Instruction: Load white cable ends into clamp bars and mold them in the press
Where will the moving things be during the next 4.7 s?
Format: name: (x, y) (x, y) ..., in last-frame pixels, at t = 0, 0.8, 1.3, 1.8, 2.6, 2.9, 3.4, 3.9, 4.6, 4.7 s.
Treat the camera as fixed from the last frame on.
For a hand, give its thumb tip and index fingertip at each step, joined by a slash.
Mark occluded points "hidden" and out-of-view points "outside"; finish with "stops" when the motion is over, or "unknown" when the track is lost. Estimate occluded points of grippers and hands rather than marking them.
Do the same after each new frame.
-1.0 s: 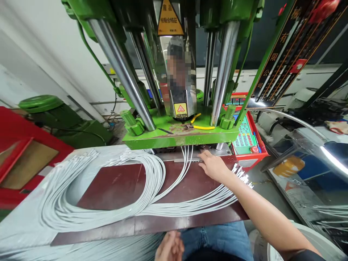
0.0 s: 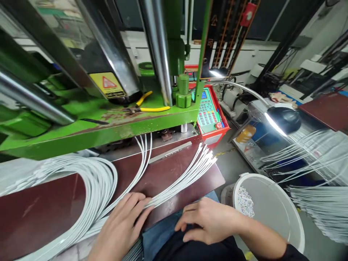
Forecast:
bunch of four white cables: (160, 196) (155, 179) (171, 178) (167, 174) (156, 169) (154, 169) (160, 172) (162, 173) (179, 191) (181, 194)
left hand: (150, 210)/(152, 202) (138, 199)/(135, 201) (140, 209)/(143, 202) (127, 210)/(127, 214) (153, 180)/(155, 185) (149, 181)/(148, 189) (152, 185)/(153, 192) (153, 185)/(155, 192) (182, 197)/(188, 210) (189, 199)/(193, 208)
right hand: (185, 244)/(175, 234) (172, 258)/(165, 245) (163, 173)/(168, 194) (160, 171)/(166, 191) (176, 187)/(173, 182) (178, 192)/(177, 192) (178, 182)/(177, 182) (176, 176)/(179, 175) (173, 172)/(161, 179) (175, 169)/(166, 180)

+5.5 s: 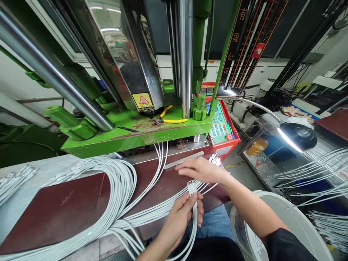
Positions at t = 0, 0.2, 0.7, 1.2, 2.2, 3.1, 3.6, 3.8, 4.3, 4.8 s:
metal clamp bar: (184, 159) (181, 162) (197, 166) (200, 173) (201, 175) (201, 173) (205, 173) stops
bunch of four white cables: (195, 215) (190, 214) (195, 212) (201, 210) (201, 212) (205, 210) stops
left hand: (197, 191)/(203, 198) (192, 188)/(198, 193) (200, 190)/(200, 198) (204, 191)/(206, 200) (201, 189)/(199, 198) (202, 185)/(201, 194) (198, 187)/(195, 196) (199, 187)/(194, 197) (193, 185)/(195, 191) (191, 185)/(189, 196)
right hand: (181, 174)/(177, 172) (183, 165)/(183, 159) (196, 167)/(193, 164) (197, 170)/(190, 166) (198, 173)/(189, 171) (198, 172)/(190, 168) (201, 171)/(193, 167) stops

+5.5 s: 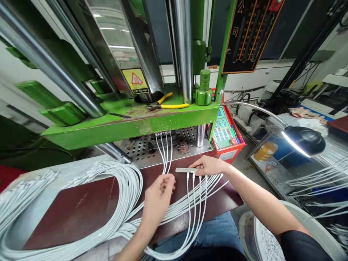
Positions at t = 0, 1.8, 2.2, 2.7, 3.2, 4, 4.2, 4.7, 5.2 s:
metal clamp bar: hidden (161, 142) (173, 180) (167, 188) (171, 187) (179, 193) (187, 189) (200, 184) (201, 188)
bunch of four white cables: (166, 159) (145, 174) (164, 236) outside outside outside outside (198, 245) (185, 246)
white plastic runner scrap: hidden (158, 142) (176, 184) (176, 190) (181, 187) (196, 188) (212, 189) (239, 216) outside
left hand: (174, 177)/(174, 177) (170, 169)/(178, 169) (146, 178)/(159, 180) (155, 179)/(165, 182) (159, 180)/(169, 185) (170, 183)/(179, 188) (174, 180)/(184, 185) (183, 179)/(190, 185) (186, 174)/(194, 183)
right hand: (197, 174)/(189, 170) (171, 131)/(173, 137) (193, 156)/(187, 166) (190, 198)/(179, 181) (193, 199)/(183, 175) (197, 185)/(197, 189) (219, 186)/(216, 191) outside unknown

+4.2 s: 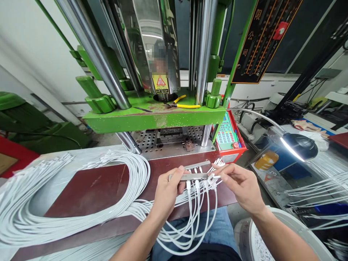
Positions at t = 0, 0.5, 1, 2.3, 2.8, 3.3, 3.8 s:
metal clamp bar: (192, 176) (204, 173) (205, 176) (174, 146) (176, 152) (172, 157) (173, 156)
bunch of four white cables: (200, 210) (204, 205) (202, 206) (178, 184) (39, 169) (121, 158) (114, 157)
white plastic runner scrap: (214, 178) (236, 198) (273, 232) hidden hidden hidden hidden
left hand: (182, 166)/(190, 173) (190, 168)/(195, 174) (193, 163)/(199, 172) (182, 182)/(191, 190) (71, 160)/(85, 162) (151, 166)/(152, 163) (144, 167)/(142, 168)
right hand: (221, 173)/(219, 176) (276, 225)/(265, 228) unknown

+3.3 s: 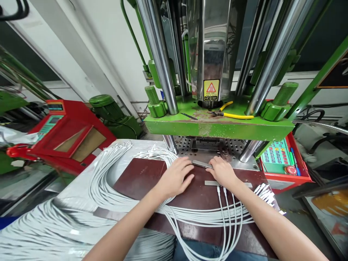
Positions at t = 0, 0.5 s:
left hand: (188, 172)/(188, 168) (180, 170)/(178, 170)

